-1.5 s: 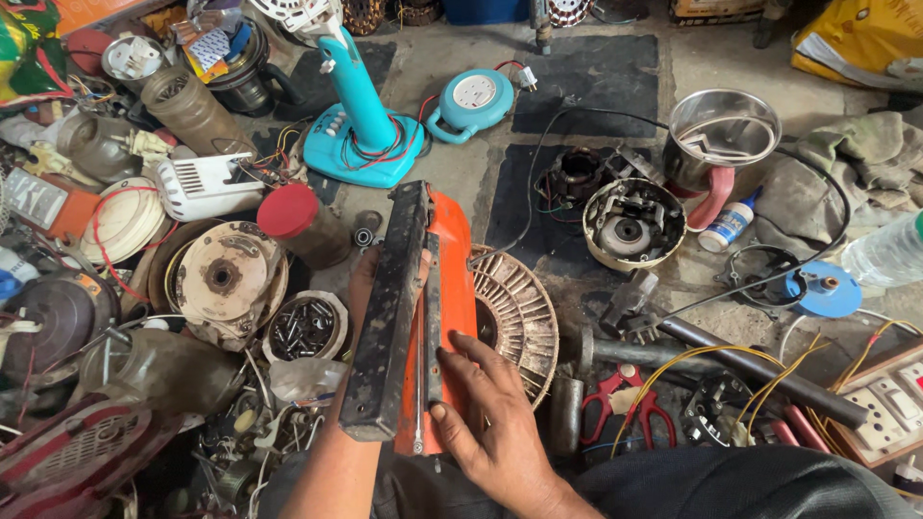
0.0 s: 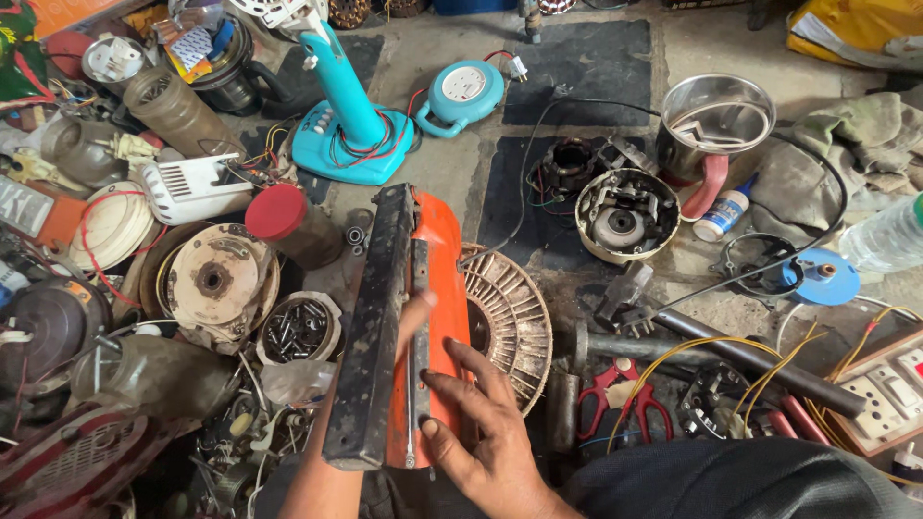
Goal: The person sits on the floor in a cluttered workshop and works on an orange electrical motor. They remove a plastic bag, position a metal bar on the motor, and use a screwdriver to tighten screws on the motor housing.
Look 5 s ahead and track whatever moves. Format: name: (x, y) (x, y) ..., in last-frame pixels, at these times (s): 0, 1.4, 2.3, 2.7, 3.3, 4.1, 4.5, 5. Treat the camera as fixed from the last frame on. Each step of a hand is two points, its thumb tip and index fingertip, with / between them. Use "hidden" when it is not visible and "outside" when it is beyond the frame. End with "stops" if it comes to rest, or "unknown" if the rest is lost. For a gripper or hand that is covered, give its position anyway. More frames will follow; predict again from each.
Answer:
orange heat sealer with black hinged arm: (418, 329) (420, 337) (426, 340) (422, 343) (420, 351) (390, 374) (394, 393) (394, 393)
flat gray metal strip: (420, 332) (416, 344) (420, 346) (427, 345) (440, 338) (520, 346) (545, 417) (564, 421)
left hand: (428, 290)/(408, 259) (423, 311)/(409, 273) (419, 317)/(417, 297) (378, 327)/(389, 299) (411, 470)/(398, 438) (419, 498)/(377, 441) outside outside
right hand: (428, 427)/(430, 378) (447, 299)/(428, 263) (420, 289)/(429, 248) (416, 344)/(433, 289) (450, 375)/(458, 339) (520, 376)/(514, 355) (574, 433)/(560, 408) (579, 438)/(568, 445)

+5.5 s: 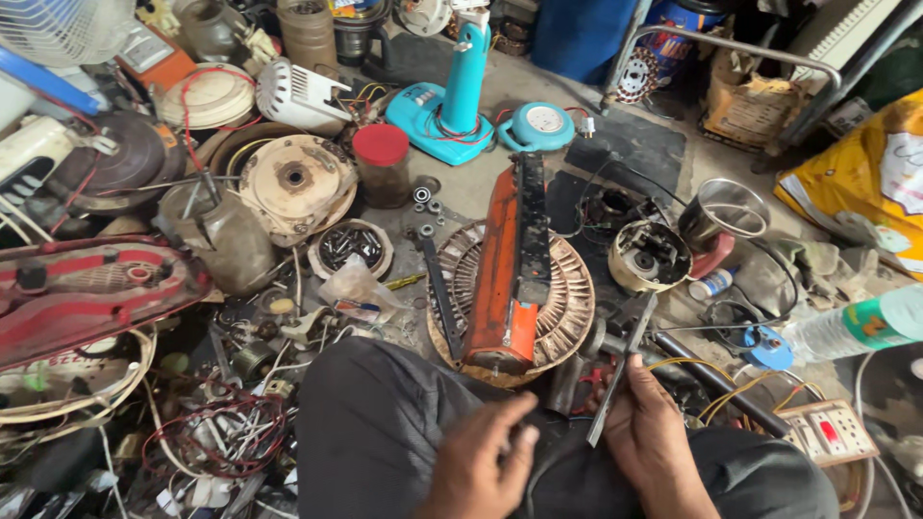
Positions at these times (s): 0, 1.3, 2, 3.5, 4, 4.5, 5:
orange heat sealer with black hinged arm: (509, 271) (518, 256) (515, 254) (525, 251) (517, 265) stops
flat gray metal strip: (623, 368) (623, 372) (574, 308) hidden hidden hidden hidden
left hand: (532, 436)/(529, 401) (467, 353)/(506, 310) (482, 377)/(495, 315) (534, 365)/(492, 347) (525, 467)/(522, 429) (520, 473)/(522, 444) (500, 479)/(504, 455)
right hand: (639, 358)/(615, 360) (637, 361)/(609, 368) (574, 315)/(568, 297) (633, 346)/(622, 339) unknown

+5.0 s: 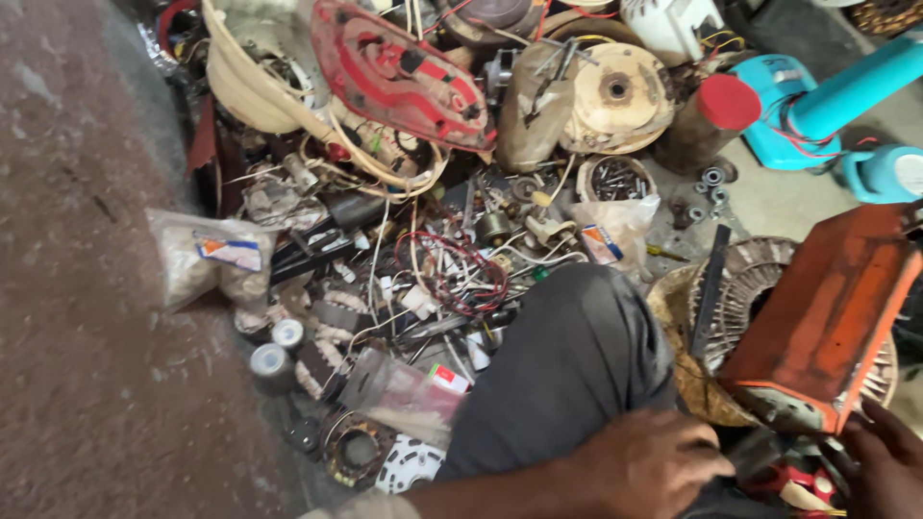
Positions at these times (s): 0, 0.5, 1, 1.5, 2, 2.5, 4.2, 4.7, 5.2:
orange heat sealer with black hinged arm: (822, 314) (822, 314) (822, 314) (822, 314) (822, 314) (782, 262) hidden outside (841, 292)
tangle of white and red wires: (444, 274) (457, 261) (440, 217) (455, 221) hidden hidden hidden hidden (469, 240)
left hand: (698, 481)/(717, 467) (482, 313)/(495, 260) (405, 214)/(387, 199) (428, 227)/(411, 206) (622, 273)/(643, 210) (663, 327)/(705, 256) unknown
right hand: (854, 424)/(865, 403) (860, 452)/(866, 429) (893, 454)/(895, 441) (885, 462)/(893, 448) outside outside outside (853, 451)/outside (793, 411)/(818, 336)

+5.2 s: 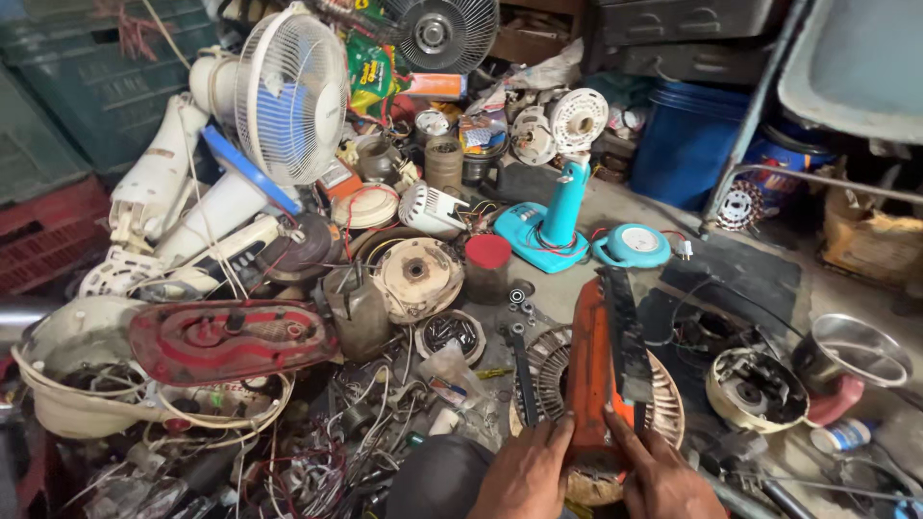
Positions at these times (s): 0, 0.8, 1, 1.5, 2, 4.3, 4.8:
orange heat sealer with black hinged arm: (598, 368) (615, 384) (614, 372) (619, 377) (612, 378) (608, 368) (608, 368)
long tan sealing tape strip: hidden hidden hidden hidden hidden (295, 434) outside
left hand: (559, 479)/(564, 417) (573, 480)/(580, 431) (577, 481)/(581, 431) (589, 476)/(590, 420) (589, 480)/(585, 427) (277, 460)/(295, 455) outside
right hand: (637, 479)/(610, 406) (670, 458)/(642, 399) (666, 445)/(645, 394) (650, 436)/(653, 391) (656, 451)/(666, 405) unknown

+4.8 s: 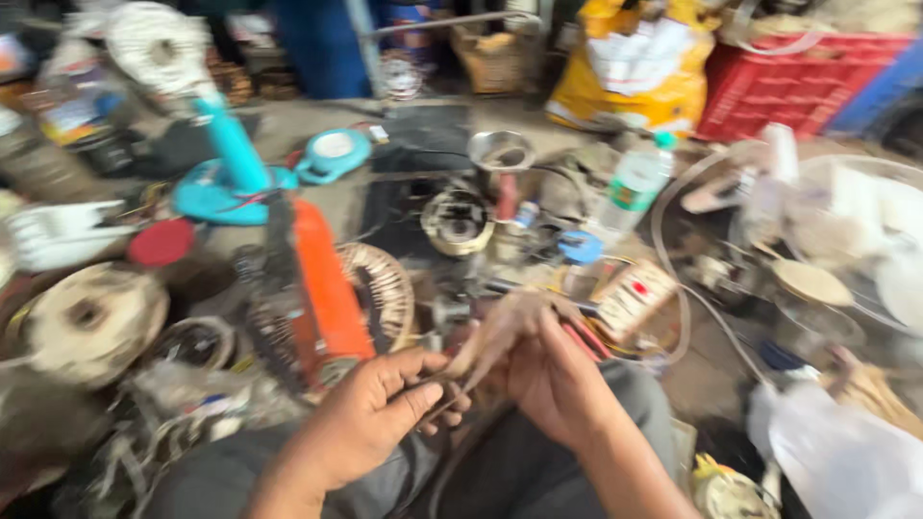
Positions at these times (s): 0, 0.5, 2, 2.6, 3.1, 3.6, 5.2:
orange heat sealer with black hinged arm: (320, 296) (320, 296) (320, 296) (312, 303) (333, 312) (352, 315) (291, 330)
long tan sealing tape strip: (487, 343) (505, 333) (278, 410) hidden hidden hidden hidden
left hand: (433, 393)/(457, 371) (435, 411)/(441, 382) (260, 359)/(259, 349) (373, 375)/(360, 350) (389, 360)/(379, 349) (393, 365)/(384, 358) (311, 379)/(317, 354)
right hand: (542, 321)/(482, 320) (566, 278)/(550, 274) (485, 338)/(485, 327) (251, 278)/(226, 235) (189, 80)/(197, 4) (260, 183)/(274, 189) (348, 348)/(364, 278)

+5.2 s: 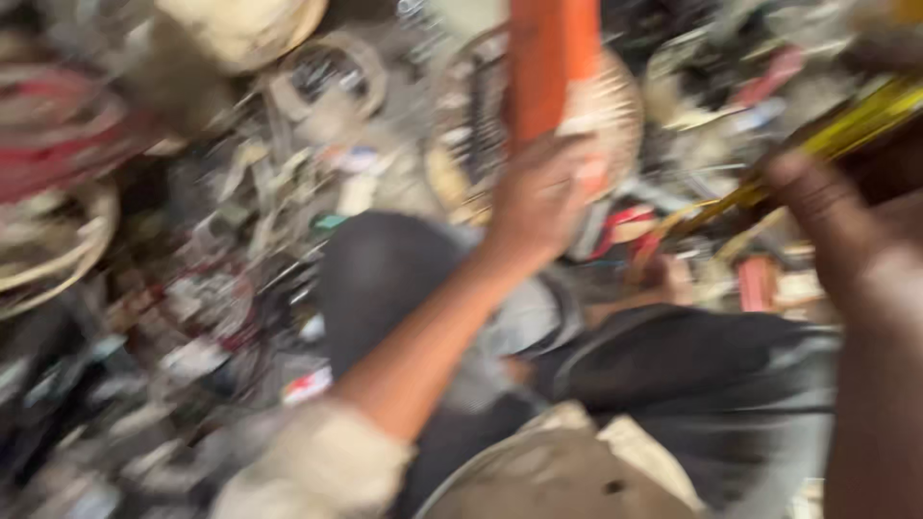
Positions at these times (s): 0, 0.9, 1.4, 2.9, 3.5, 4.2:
orange heat sealer with black hinged arm: (555, 87) (565, 60) (565, 60) (565, 60) (565, 60) (554, 44)
long tan sealing tape strip: hidden (488, 83) (497, 78) (491, 62) (515, 66) (550, 72)
yellow-handled screwdriver: (815, 151) (730, 243) hidden (765, 277) (728, 192) (675, 69)
left hand: (592, 161)/(600, 134) (472, 133)/(508, 96) (479, 135)/(514, 99) (489, 131)/(517, 97) unknown
right hand: (804, 155)/(898, 68) (740, 251)/(784, 190) (593, 258)/(589, 235) (776, 293)/(785, 270) (731, 331)/(729, 313) (704, 47)/(734, 17)

